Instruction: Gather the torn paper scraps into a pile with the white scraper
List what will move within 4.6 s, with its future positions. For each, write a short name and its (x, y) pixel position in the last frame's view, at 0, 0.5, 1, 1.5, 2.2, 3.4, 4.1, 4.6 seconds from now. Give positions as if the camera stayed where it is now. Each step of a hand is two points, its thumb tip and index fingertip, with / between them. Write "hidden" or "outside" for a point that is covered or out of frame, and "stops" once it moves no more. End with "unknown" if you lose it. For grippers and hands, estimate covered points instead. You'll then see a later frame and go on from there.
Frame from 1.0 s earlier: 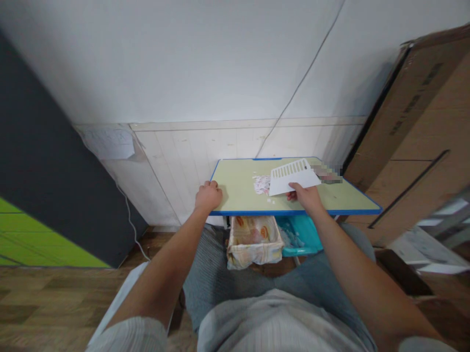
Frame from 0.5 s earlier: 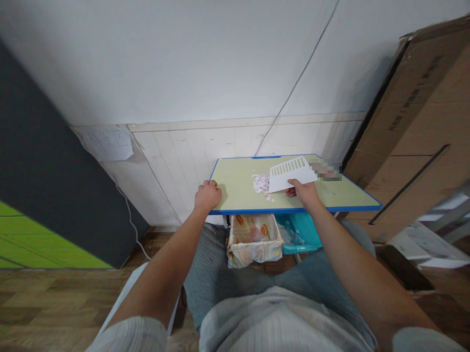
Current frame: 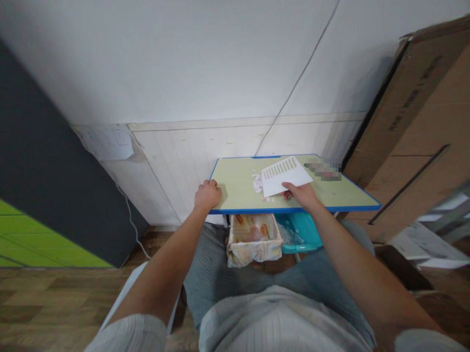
white slotted plastic scraper: (284, 176) (278, 177) (273, 182) (288, 173) (265, 177) (249, 172) (258, 180) (257, 172)
right hand: (281, 183)/(284, 184) (274, 186)/(278, 187) (270, 190)/(272, 190) (281, 180)/(284, 181) (262, 186)/(266, 186) (244, 177)/(246, 177) (256, 188)/(258, 185) (256, 178)/(256, 177)

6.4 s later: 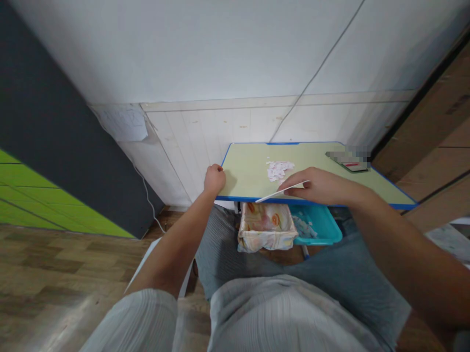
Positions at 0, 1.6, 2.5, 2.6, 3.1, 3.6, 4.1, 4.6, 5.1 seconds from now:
white slotted plastic scraper: (281, 192) (320, 165) (324, 167) (322, 168) (325, 166) (320, 172) (308, 162) (300, 166) (300, 168)
right hand: (287, 192)/(283, 194) (310, 174)/(314, 175) (319, 175)/(324, 172) (317, 176)/(323, 174) (320, 174)/(325, 172) (321, 176)/(326, 174) (299, 171)/(305, 173) (294, 175)/(298, 177) (293, 178)/(298, 180)

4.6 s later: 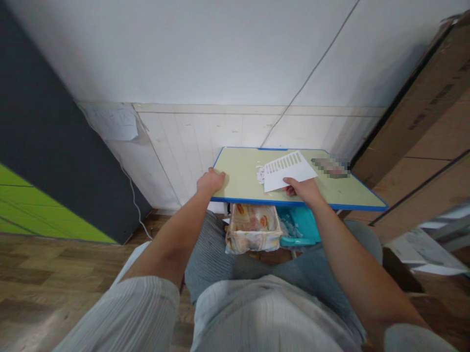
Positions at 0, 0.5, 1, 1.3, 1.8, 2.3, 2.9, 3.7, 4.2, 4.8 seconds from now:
white slotted plastic scraper: (288, 171) (287, 173) (300, 167) (292, 170) (293, 172) (299, 177) (299, 177) (298, 168) (307, 172) (305, 176)
right hand: (281, 179)/(286, 181) (281, 182)/(286, 184) (290, 173)/(294, 175) (286, 178)/(290, 181) (288, 180)/(293, 180) (298, 181)/(301, 178) (296, 182)/(300, 179) (289, 175)/(293, 179) (300, 175)/(303, 174) (306, 179)/(310, 174)

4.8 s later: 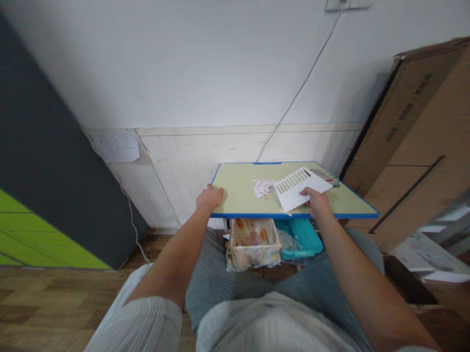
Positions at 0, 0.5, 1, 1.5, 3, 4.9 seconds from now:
white slotted plastic scraper: (300, 188) (300, 184) (298, 189) (299, 189) (286, 185) (300, 182)
right hand: (301, 190)/(305, 186) (297, 189)/(303, 186) (299, 191)/(304, 186) (301, 190)/(305, 185) (280, 194)/(288, 200) (291, 187)/(292, 190)

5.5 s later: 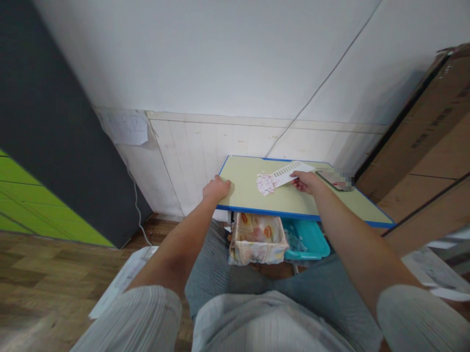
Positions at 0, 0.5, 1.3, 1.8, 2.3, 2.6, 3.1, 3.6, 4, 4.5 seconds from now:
white slotted plastic scraper: (293, 173) (277, 173) (287, 180) (296, 182) (307, 184) (308, 184) (317, 189) (303, 190) (307, 189) (303, 189)
pile of torn paper scraps: (269, 184) (261, 186) (258, 184) (264, 185) (274, 185) (275, 184) (277, 185) (272, 184) (274, 185) (270, 184)

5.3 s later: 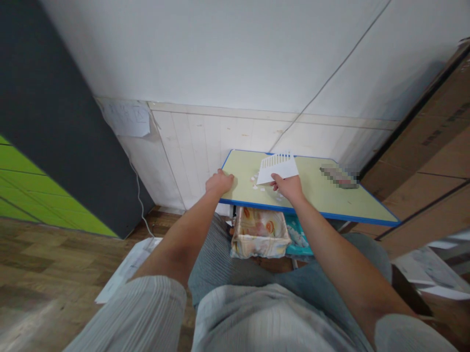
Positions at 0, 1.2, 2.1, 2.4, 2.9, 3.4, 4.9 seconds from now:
right hand: (272, 175)/(272, 177) (277, 184)/(281, 187) (271, 176)/(273, 177) (280, 179)/(280, 179) (269, 168)/(271, 169) (271, 180)/(272, 181) (271, 169)/(272, 170)

